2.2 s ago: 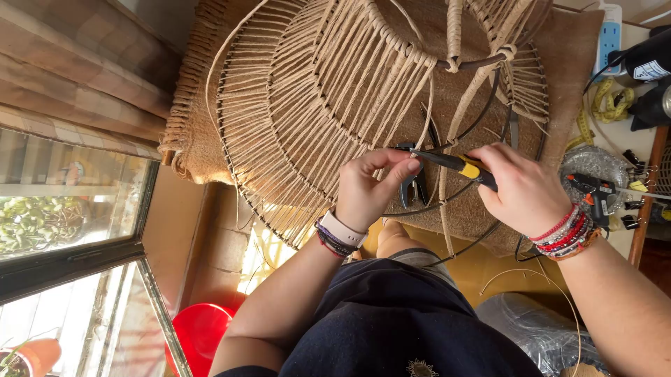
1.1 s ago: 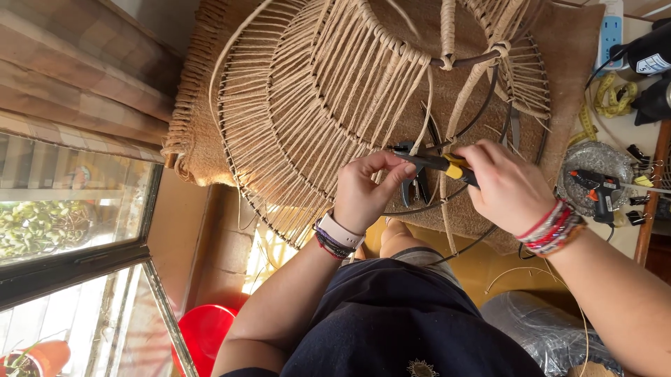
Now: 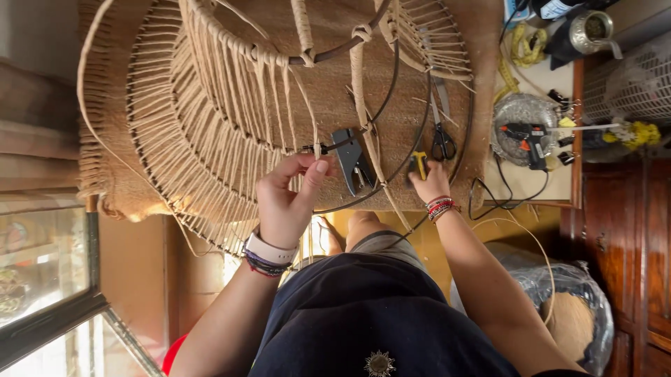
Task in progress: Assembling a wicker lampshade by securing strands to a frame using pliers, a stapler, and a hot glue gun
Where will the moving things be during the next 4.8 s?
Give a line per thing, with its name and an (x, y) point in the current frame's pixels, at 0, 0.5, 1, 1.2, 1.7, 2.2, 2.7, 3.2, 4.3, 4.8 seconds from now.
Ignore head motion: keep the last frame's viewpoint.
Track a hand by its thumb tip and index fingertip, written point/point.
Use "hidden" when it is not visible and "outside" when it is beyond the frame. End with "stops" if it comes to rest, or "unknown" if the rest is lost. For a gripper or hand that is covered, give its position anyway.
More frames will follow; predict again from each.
yellow and black needle-nose pliers: (419, 163) (394, 161) (394, 161) (394, 161) (394, 161) hidden hidden hidden hidden (414, 151)
gray metal stapler: (351, 158) (345, 144) (328, 145) (342, 188) (378, 172) (350, 165) (355, 162) (340, 162) (421, 156) (371, 133)
loose tan wicker strand: (311, 117) (313, 120) (313, 119) (314, 116) (316, 115) (322, 104) (321, 102) (318, 103) (316, 111) (318, 110)
left hand: (325, 162)/(329, 165) (320, 171)/(324, 163) (310, 172)/(319, 168) (310, 168)/(319, 166) (306, 169)/(312, 173) (303, 168)/(310, 168) (300, 167)/(306, 169) (300, 163)/(309, 168) (327, 165)/(331, 159) (335, 167)/(339, 163)
right hand: (410, 174)/(429, 163) (346, 165)/(358, 152) (328, 128)/(333, 151) (346, 184)/(342, 193) (385, 193)/(383, 165) (357, 173)/(361, 149) (370, 173)/(367, 146) (344, 166)/(348, 146) (405, 182)/(430, 167) (399, 161)/(407, 155)

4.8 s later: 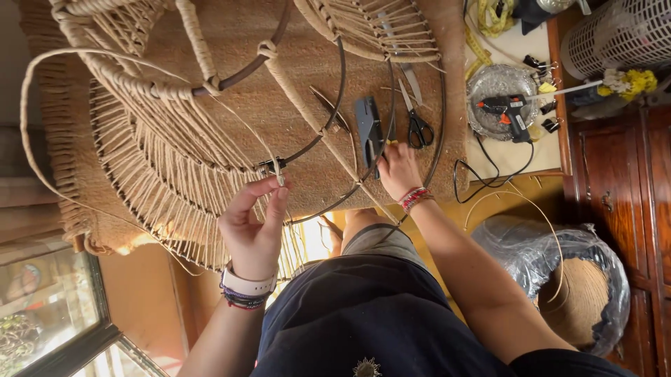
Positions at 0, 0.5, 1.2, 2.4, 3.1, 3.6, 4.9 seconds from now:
yellow and black needle-nose pliers: (390, 145) (393, 146) (350, 206) (358, 207) (346, 213) (354, 184) hidden
loose tan wicker strand: (255, 134) (260, 136) (268, 140) (274, 137) (272, 134) (270, 135) (251, 146)
left hand: (284, 189)/(287, 184) (285, 192)/(285, 185) (280, 193)/(281, 193) (272, 190)/(275, 197) (279, 190)/(285, 190) (278, 190)/(284, 186) (283, 192)/(291, 175)
right hand: (376, 157)/(384, 150) (388, 170)/(411, 154) (373, 229)/(365, 195) (377, 231)/(372, 204) (370, 238)/(343, 234) (370, 206)/(357, 211) (330, 130)/(321, 106)

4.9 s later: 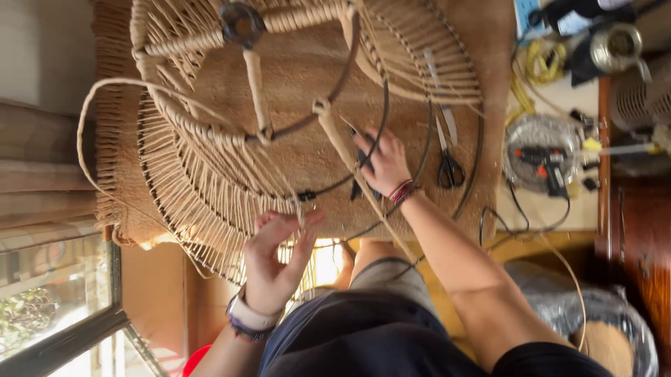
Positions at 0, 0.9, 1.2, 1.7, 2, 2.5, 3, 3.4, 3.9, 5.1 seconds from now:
small black thread snips: (360, 142) (367, 135) (388, 174) (393, 242) (330, 262) (325, 260) (313, 249) (309, 243) (313, 244) (327, 248)
left hand: (310, 233)/(320, 216) (314, 226)/(324, 213) (309, 231)/(295, 200) (290, 223)/(283, 206) (292, 231)/(286, 212) (295, 233)/(291, 216) (288, 234)/(289, 224) (287, 232)/(287, 223) stops
right hand: (360, 160)/(355, 137) (369, 140)/(372, 138) (396, 183)/(395, 175) (409, 243)/(407, 227) (346, 254)/(339, 240) (343, 253)/(334, 239) (342, 255)/(329, 238) (342, 251)/(329, 236) (342, 250)/(330, 235) (341, 243)/(330, 232)

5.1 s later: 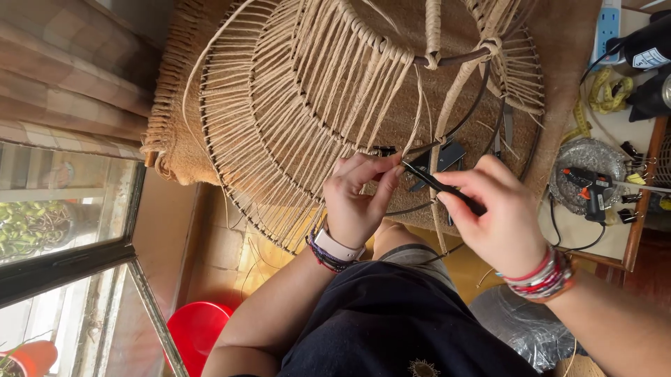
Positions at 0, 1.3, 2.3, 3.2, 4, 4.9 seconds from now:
small black thread snips: (442, 187) (430, 187) (426, 177) (425, 177) (426, 176) (437, 178)
right hand: (445, 191)/(439, 177) (447, 204)/(440, 188) (455, 197)/(438, 184) (450, 197)/(436, 180) (455, 195)/(434, 182) (451, 201)/(443, 185)

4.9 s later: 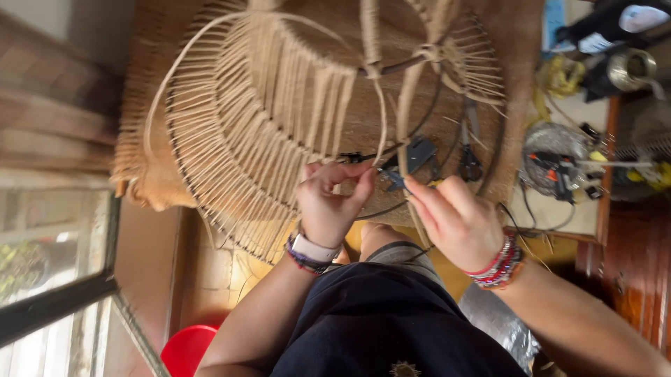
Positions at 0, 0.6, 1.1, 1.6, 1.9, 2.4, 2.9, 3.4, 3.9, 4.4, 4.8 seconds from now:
gray metal stapler: (413, 158) (413, 158) (397, 163) (415, 135) (459, 155) (434, 221) (406, 161) (373, 165) (376, 163) (383, 163) (382, 170)
small black thread snips: (396, 181) (468, 152) (452, 161) stops
loose tan wicker strand: (383, 118) (366, 125) (369, 127) (361, 123) (361, 123) (361, 123) (356, 121) (352, 117) (354, 116) (351, 118) (366, 112)
left hand: (373, 171)/(369, 171) (364, 174)/(368, 180) (368, 181)/(371, 181) (341, 196)/(338, 174) (424, 209)/(414, 170) (427, 243)/(404, 227) (342, 166)/(358, 168) (330, 170)/(339, 169) (332, 169)/(340, 167) (334, 171)/(343, 173) (344, 168)/(355, 177)
right hand: (417, 200)/(407, 185) (456, 179)/(468, 153) (392, 150)/(430, 124) (408, 120)/(417, 129) (451, 144)/(477, 133) (413, 247)/(414, 245) (423, 167)/(422, 145) (401, 170)/(393, 142) (404, 168)/(396, 142) (409, 159)/(412, 152) (397, 185)/(402, 153)

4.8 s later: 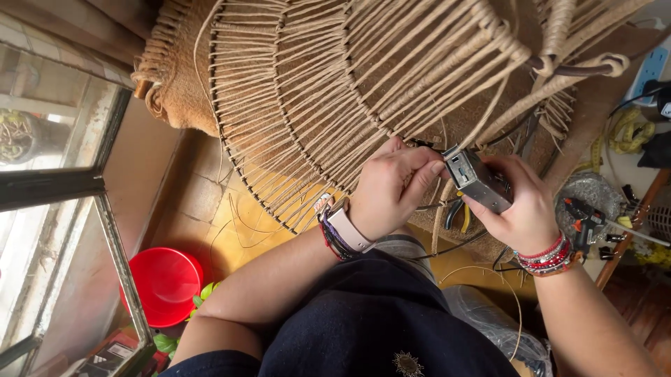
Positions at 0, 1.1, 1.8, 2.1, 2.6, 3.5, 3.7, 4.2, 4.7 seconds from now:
yellow and black needle-nose pliers: (458, 210) hidden (462, 192) (484, 214) (526, 234) (476, 235) (477, 241) (463, 232) (475, 222)
gray metal stapler: (477, 180) (479, 181) (455, 151) stops
loose tan wicker strand: (491, 110) (485, 121) (469, 115) (491, 121) (486, 127) (497, 133) (496, 131) (482, 123) (474, 119)
left hand: (442, 165)/(443, 176) (460, 181)/(467, 173) (447, 179)/(443, 175) (457, 188)/(460, 179) (447, 189)/(450, 184) (447, 184)/(450, 192) (449, 186)/(453, 187) (438, 186)/(439, 181) (435, 184)/(434, 177)
right hand: (467, 195)/(485, 164) (459, 194)/(470, 192) (444, 205)/(473, 192) (482, 219)/(477, 217) (508, 255)/(515, 235) (480, 258)/(492, 230) (484, 262)/(489, 236) (468, 267)/(449, 262) (485, 249)/(483, 213)

